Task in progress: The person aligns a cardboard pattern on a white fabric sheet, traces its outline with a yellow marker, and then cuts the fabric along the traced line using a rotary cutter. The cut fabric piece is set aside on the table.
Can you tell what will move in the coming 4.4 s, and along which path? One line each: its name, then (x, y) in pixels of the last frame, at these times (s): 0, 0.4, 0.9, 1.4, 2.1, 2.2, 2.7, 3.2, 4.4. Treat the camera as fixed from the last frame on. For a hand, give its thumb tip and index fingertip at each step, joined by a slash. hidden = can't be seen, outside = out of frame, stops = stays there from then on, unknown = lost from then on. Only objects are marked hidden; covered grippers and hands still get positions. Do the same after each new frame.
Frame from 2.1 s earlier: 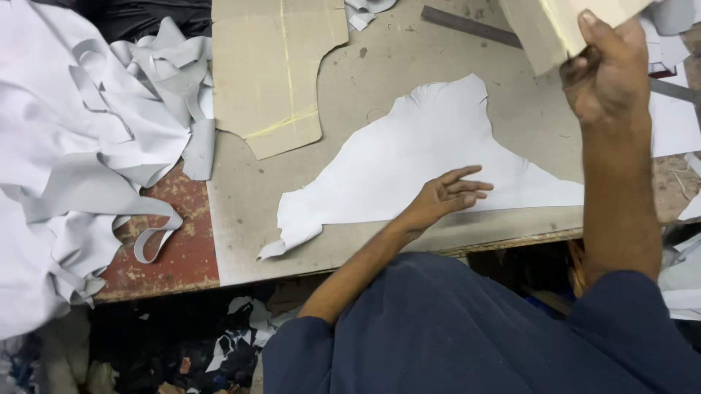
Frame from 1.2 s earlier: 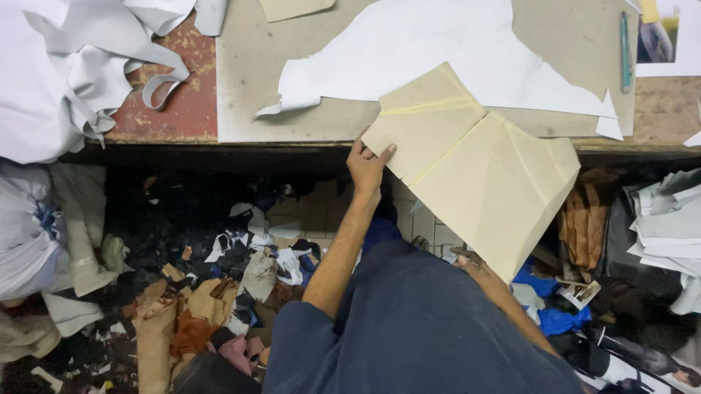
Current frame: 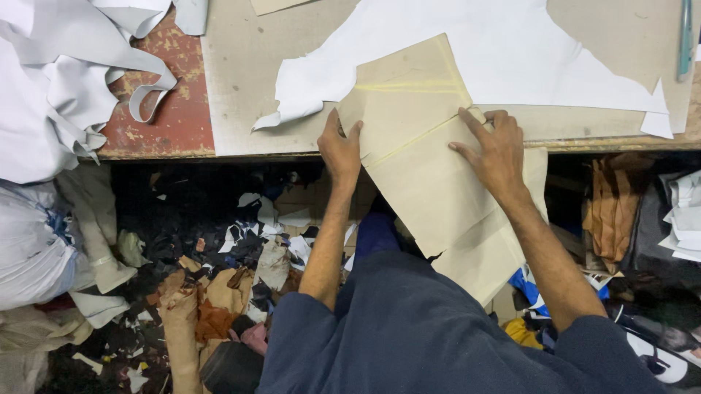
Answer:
large creased cardboard pattern: (433, 159) (435, 166) (432, 157) (432, 149) (428, 149) (428, 148) (408, 147) (407, 149) (412, 143)
left hand: (360, 125)/(337, 108) (425, 137)/(410, 105) (435, 151)/(423, 112) (437, 162)/(420, 122) (435, 146)/(416, 119) (437, 141)/(414, 116) (436, 138)/(412, 94) (432, 133)/(408, 91) (442, 127)/(424, 83)
right hand: (451, 148)/(462, 112) (450, 148)/(461, 119) (461, 149)/(467, 128) (465, 154)/(466, 131) (461, 153)/(463, 131) (458, 152)/(460, 130) (443, 148)/(445, 126) (441, 144)/(441, 124) (688, 0)/outside

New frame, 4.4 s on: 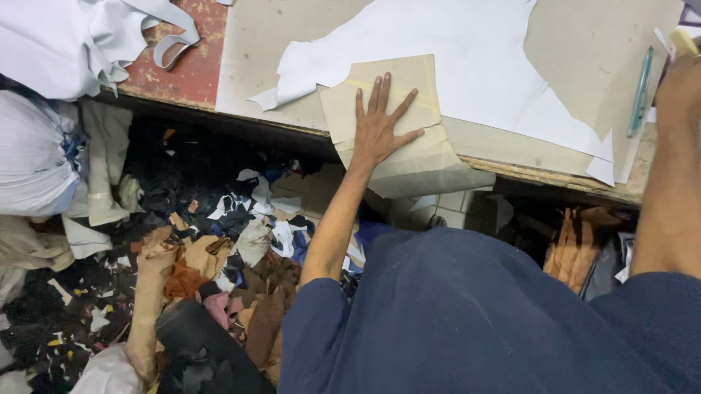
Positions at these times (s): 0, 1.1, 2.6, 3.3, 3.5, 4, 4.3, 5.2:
large creased cardboard pattern: (396, 140) (402, 135) stops
yellow marking chalk: (682, 43) (359, 86) (360, 58) (457, 123) (455, 127) (448, 80) (448, 74) (423, 85)
left hand: (427, 132)/(418, 88) (435, 139)/(410, 91) (442, 145)/(432, 104) (436, 147)/(427, 102) (435, 148)/(427, 104) (437, 150)/(428, 106) (436, 150)/(429, 107) (437, 144)/(428, 102)
right hand: (665, 64)/(670, 46) (373, 91)/(367, 81) (384, 54)/(372, 50) (458, 133)/(464, 113) (455, 138)/(461, 120) (446, 92)/(453, 72) (447, 84)/(453, 65) (432, 91)/(433, 80)

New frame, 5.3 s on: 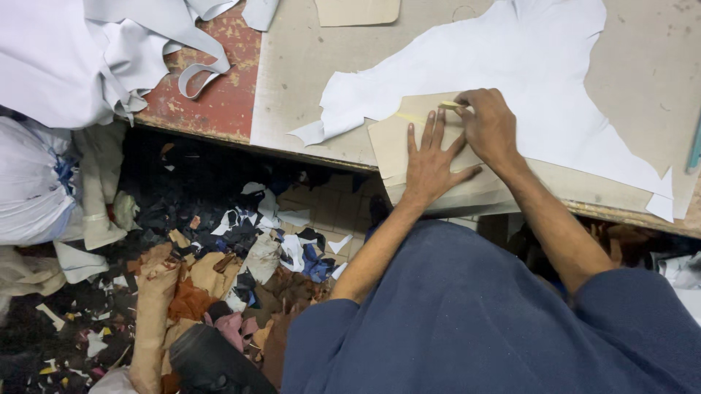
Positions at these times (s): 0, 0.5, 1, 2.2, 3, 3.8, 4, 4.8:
large creased cardboard pattern: (449, 162) (442, 159) (448, 161) (441, 160) (445, 172) (440, 156) (434, 157) (437, 161)
yellow marking chalk: (451, 105) (417, 96) (624, 96) (662, 122) stops
left hand: (481, 171)/(467, 133) (486, 171)/(462, 125) (481, 168)/(473, 124) (464, 174)/(467, 134) (451, 192)/(459, 149) (402, 150)/(386, 123) (398, 151)/(380, 130) (389, 139)/(380, 135)
right hand: (462, 110)/(463, 101) (428, 94)/(424, 89) (626, 99)/(637, 88) (480, 207)/(480, 178) (501, 231)/(482, 206) (487, 195)/(479, 176) (489, 192)/(476, 173) (491, 190)/(477, 174)

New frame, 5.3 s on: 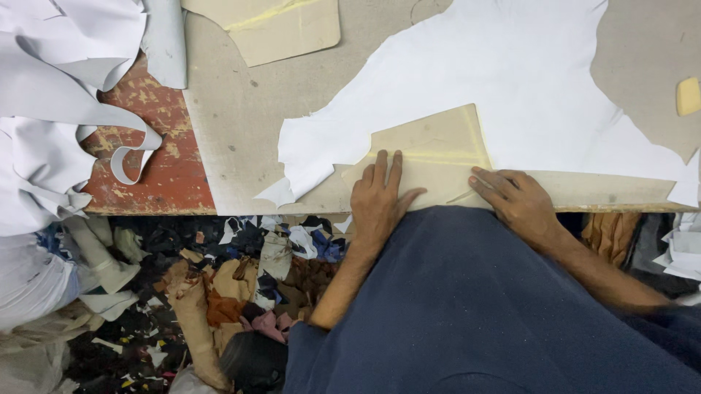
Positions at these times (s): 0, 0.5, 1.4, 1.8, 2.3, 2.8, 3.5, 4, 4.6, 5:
yellow marking chalk: (688, 95) (688, 95) (688, 95) (688, 95) (688, 95) (683, 83) (477, 169) (495, 108) (480, 98) (374, 124)
left hand: (424, 190)/(395, 155) (428, 202)/(400, 168) (428, 199)/(397, 166) (436, 194)/(406, 152) (443, 194)/(421, 150) (444, 192)/(421, 148) (448, 189)/(423, 144) (444, 179)/(427, 147) (443, 178)/(427, 146) (446, 177)/(430, 152)
right hand: (492, 201)/(473, 180) (492, 201)/(466, 184) (467, 176)/(448, 162) (470, 166)/(446, 155) (534, 133)/(530, 117) (674, 107)/(693, 85) (483, 169)/(482, 159) (498, 115)/(502, 99) (506, 100)/(488, 93) (392, 127)/(377, 116)

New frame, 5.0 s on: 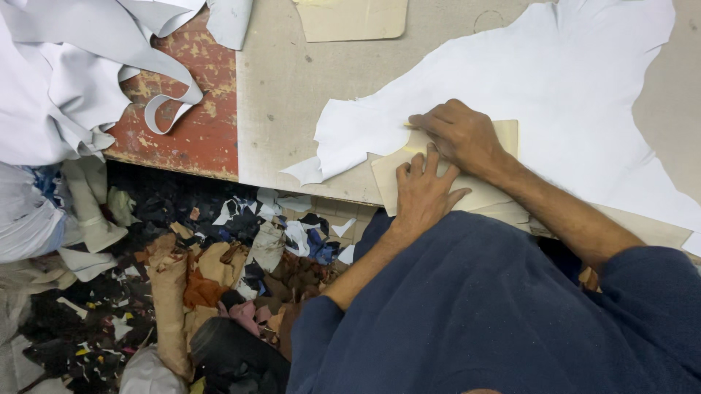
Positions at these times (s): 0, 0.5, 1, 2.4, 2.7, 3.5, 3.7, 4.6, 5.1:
flat cardboard pattern with curved edge: (353, 19) (353, 19) (342, 3) (451, 49) (454, 49) (456, 45) (453, 49) outside (461, 19)
yellow marking chalk: (412, 125) outside outside hidden hidden hidden hidden hidden hidden
left hand: (467, 191)/(456, 165) (470, 190)/(458, 152) (468, 188)/(456, 152) (463, 181)/(449, 146) (461, 181)/(447, 146) (460, 182)/(443, 136) (462, 182)/(444, 135) (453, 181)/(436, 134) (453, 182)/(435, 136)
right hand: (428, 132)/(417, 118) outside outside (498, 92)/(527, 58) (512, 85)/(522, 61) (506, 86)/(521, 56) (508, 84)/(523, 55) (500, 87)/(490, 66) (513, 22)/(518, 1)

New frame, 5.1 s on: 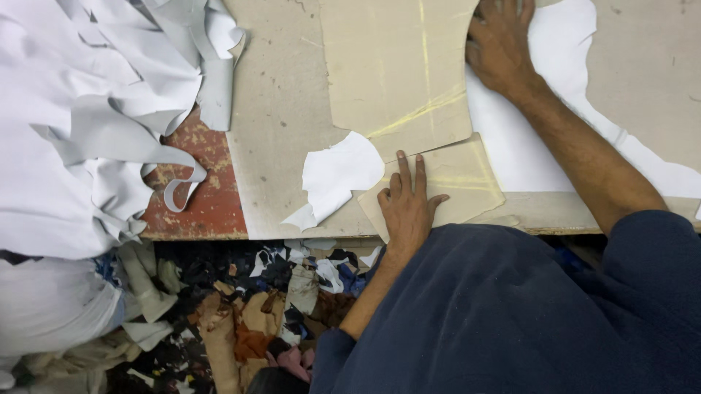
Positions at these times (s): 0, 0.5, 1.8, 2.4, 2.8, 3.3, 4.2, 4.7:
large creased cardboard pattern: (438, 192) (439, 188) (447, 186) (453, 190) (445, 188) (444, 187) (441, 194) (439, 191)
yellow marking chalk: hidden hidden (393, 142) (380, 128) (359, 100) (371, 125) (405, 121) (480, 141)
left hand: (447, 197)/(417, 159) (455, 194)/(424, 155) (461, 186)/(434, 173) (464, 187)/(433, 161) (461, 189)/(429, 152) (462, 189)/(430, 153) (455, 195)/(426, 159) (449, 196)/(421, 158)
right hand: (461, 44)/(458, 26) outside (394, 147)/(392, 129) (384, 135)/(377, 115) (368, 106)/(352, 90) (389, 125)/(374, 123) (425, 130)/(415, 114) (494, 163)/(473, 138)

